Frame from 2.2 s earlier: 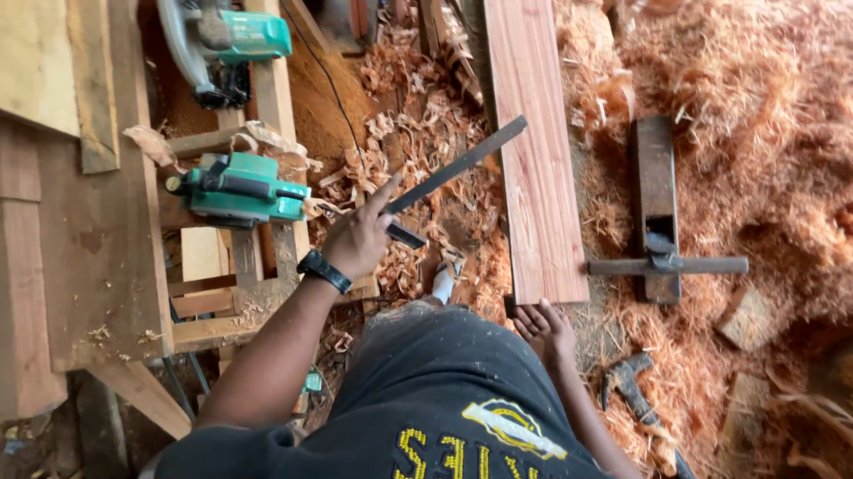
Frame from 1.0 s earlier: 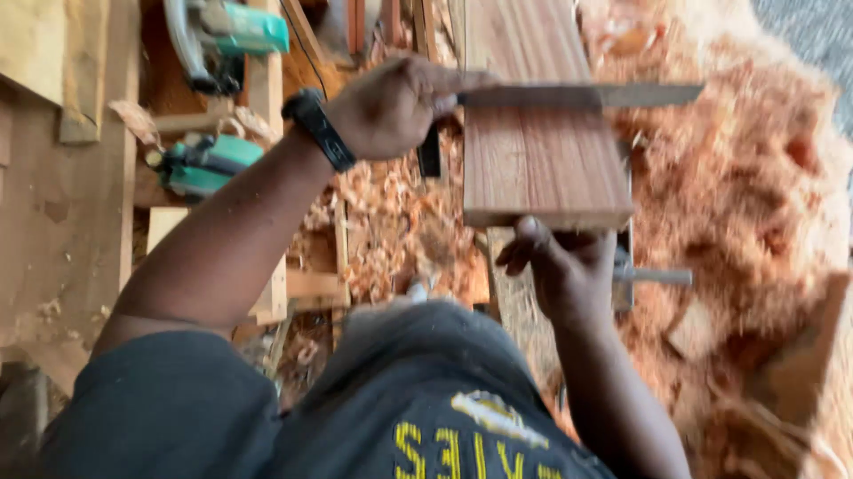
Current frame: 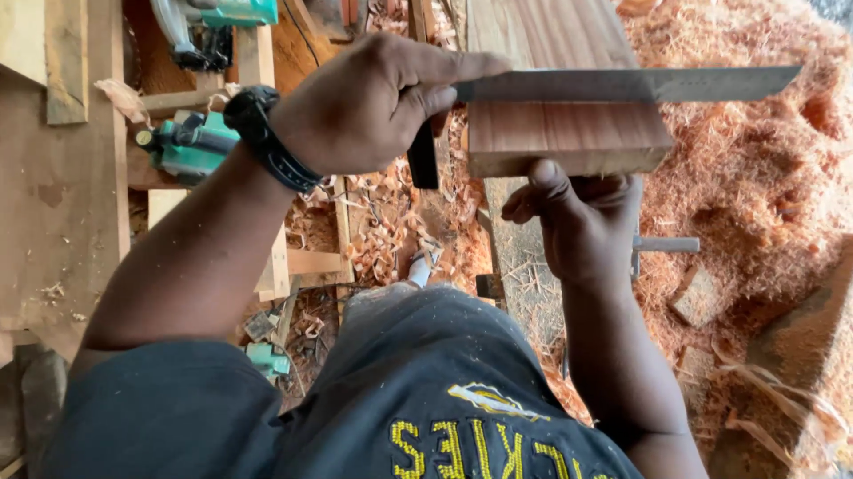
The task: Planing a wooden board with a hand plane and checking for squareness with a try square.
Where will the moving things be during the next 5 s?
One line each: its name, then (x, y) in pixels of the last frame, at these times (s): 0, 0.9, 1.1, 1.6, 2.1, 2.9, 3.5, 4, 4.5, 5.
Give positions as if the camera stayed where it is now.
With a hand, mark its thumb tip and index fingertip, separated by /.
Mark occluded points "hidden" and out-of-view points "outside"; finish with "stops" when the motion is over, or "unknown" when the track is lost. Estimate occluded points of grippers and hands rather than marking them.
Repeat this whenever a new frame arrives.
long reddish wooden board: (557, 60) (541, 98) (541, 113) (534, 154) (495, 161) (499, 152) stops
steel try square with black handle: (593, 85) hidden hidden outside (455, 93) (686, 339) (691, 329) stops
wooden hand plane with crossbar handle: (640, 239) (640, 239) (640, 239) (640, 239) (640, 239) (640, 239) (624, 54) outside (563, 85) (589, 285)
right hand: (537, 168)/(531, 175) (525, 202)/(525, 201) (533, 192)/(528, 202) (541, 264)/(534, 271) (535, 257)/(536, 280) (655, 355)/(679, 330) (648, 221)/(650, 201) (681, 102)/(692, 65) (545, 171)/(551, 148) (565, 345)/(567, 311)

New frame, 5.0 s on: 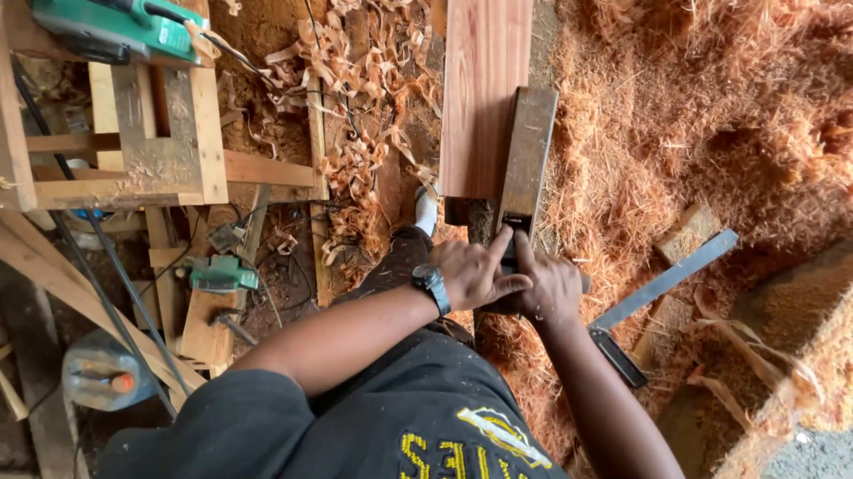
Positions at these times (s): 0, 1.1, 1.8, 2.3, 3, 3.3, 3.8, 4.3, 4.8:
long reddish wooden board: (482, 73) (482, 73) (482, 73) (482, 73) (482, 73) (482, 73) (482, 73) (482, 73) (517, 79)
steel try square with black handle: (649, 293) (649, 293) (649, 293) (649, 293) (649, 293) (654, 275) (632, 224) outside outside
wooden hand plane with crossbar handle: (522, 186) outside outside outside (615, 60) stops
left hand: (525, 284)/(510, 224) outside outside unknown
right hand: (510, 269)/(521, 233) outside outside outside (678, 209)/(687, 204) (643, 283)/(647, 291) (562, 233)/(561, 234) (462, 182)/(461, 200) (433, 166)/(472, 155)

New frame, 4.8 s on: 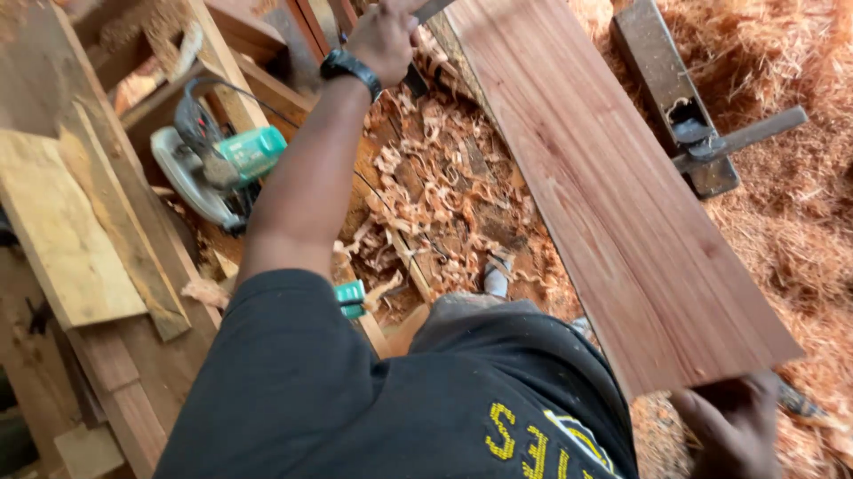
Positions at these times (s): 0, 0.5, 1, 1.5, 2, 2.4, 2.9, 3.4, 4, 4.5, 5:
long reddish wooden board: (606, 193) (615, 207) (629, 230) (705, 277) (700, 271) (635, 252) (617, 247) (605, 240) (604, 269) stops
steel try square with black handle: (429, 11) (411, 10) (445, 14) (688, 249) (841, 392) (550, 369) (566, 320) (576, 284) (793, 290) (791, 310) (791, 310)
wooden hand plane with crossbar handle: (673, 100) (673, 100) (673, 100) (673, 100) (673, 100) (673, 100) (673, 100) (673, 100) (673, 100) (694, 84) (583, 176)
left hand: (407, 24)/outside outside (415, 20)/(429, 47) (553, 295)/(637, 256) (641, 442)/(757, 432) (549, 426)/(558, 387) (547, 383)/(556, 361) (568, 347)/(584, 345) (658, 300)/(678, 271) (663, 307)/(675, 267) (557, 203)/(560, 185)

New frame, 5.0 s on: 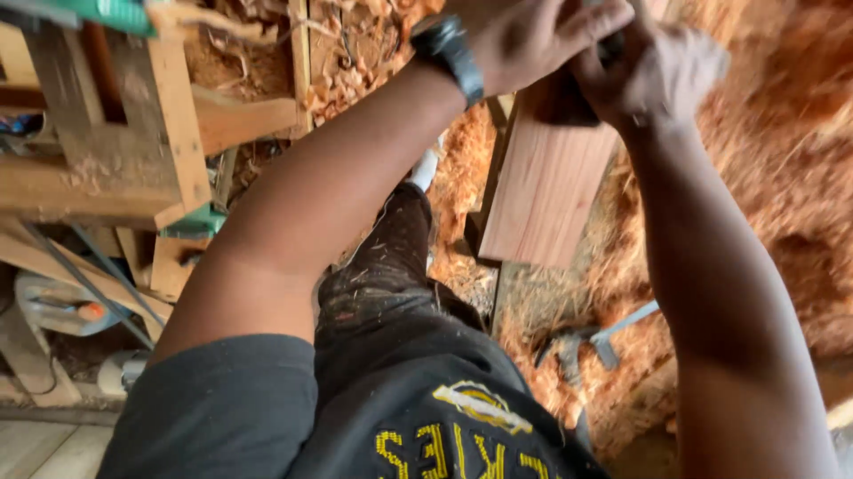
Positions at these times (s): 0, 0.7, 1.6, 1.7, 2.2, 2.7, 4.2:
wooden hand plane with crossbar handle: (593, 47) (512, 193) (564, 5) (538, 109) (546, 66) outside (563, 85)
left hand: (619, 17)/(620, 3) (499, 359)/(490, 284) (575, 136)/(550, 69) (534, 263)/(525, 159) (544, 211)/(532, 126) unknown
right hand: (596, 27)/(615, 14) (477, 353)/(492, 291) (545, 58)/(571, 54) (490, 209)/(523, 169) (515, 172)/(529, 138) (564, 4)/(590, 6) (553, 191)/(566, 153)

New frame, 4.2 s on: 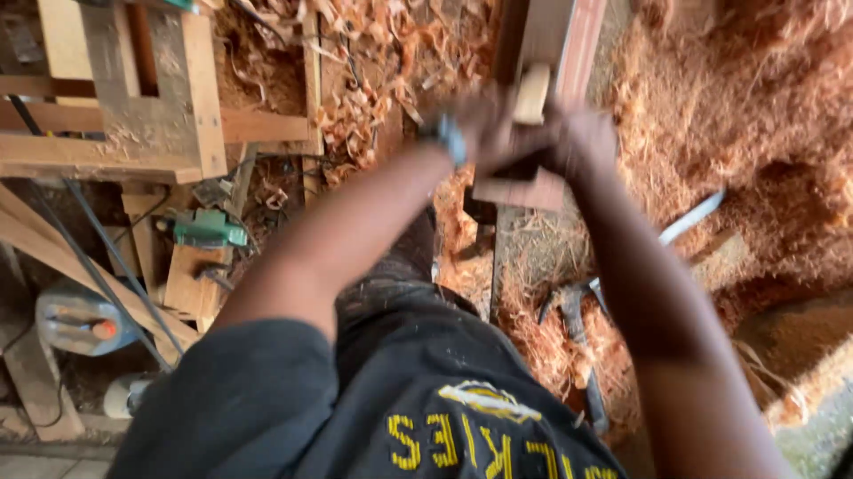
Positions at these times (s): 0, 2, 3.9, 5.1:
steel try square with black handle: (680, 226) hidden hidden (701, 241)
wooden hand plane with crossbar handle: (536, 67) outside outside outside
left hand: (562, 144)/(530, 101) outside outside (579, 284)/(625, 237)
right hand: (530, 138)/(538, 102) outside outside (626, 285)/(639, 278)

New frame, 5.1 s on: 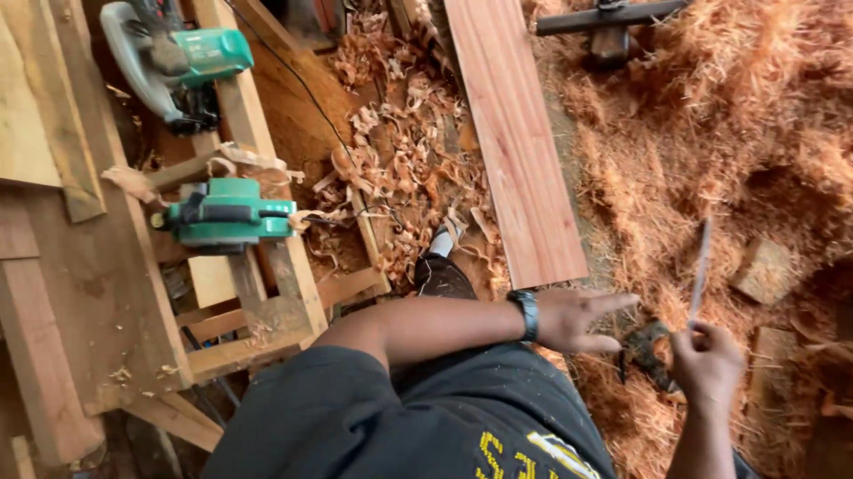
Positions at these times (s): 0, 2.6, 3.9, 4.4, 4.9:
long reddish wooden board: (513, 140) hidden (531, 60) (540, 75) (543, 65)
steel try square with black handle: (697, 286) outside (526, 39) (462, 79) (403, 115)
left hand: (617, 351)/(641, 299) outside (407, 70)/(416, 66) unknown

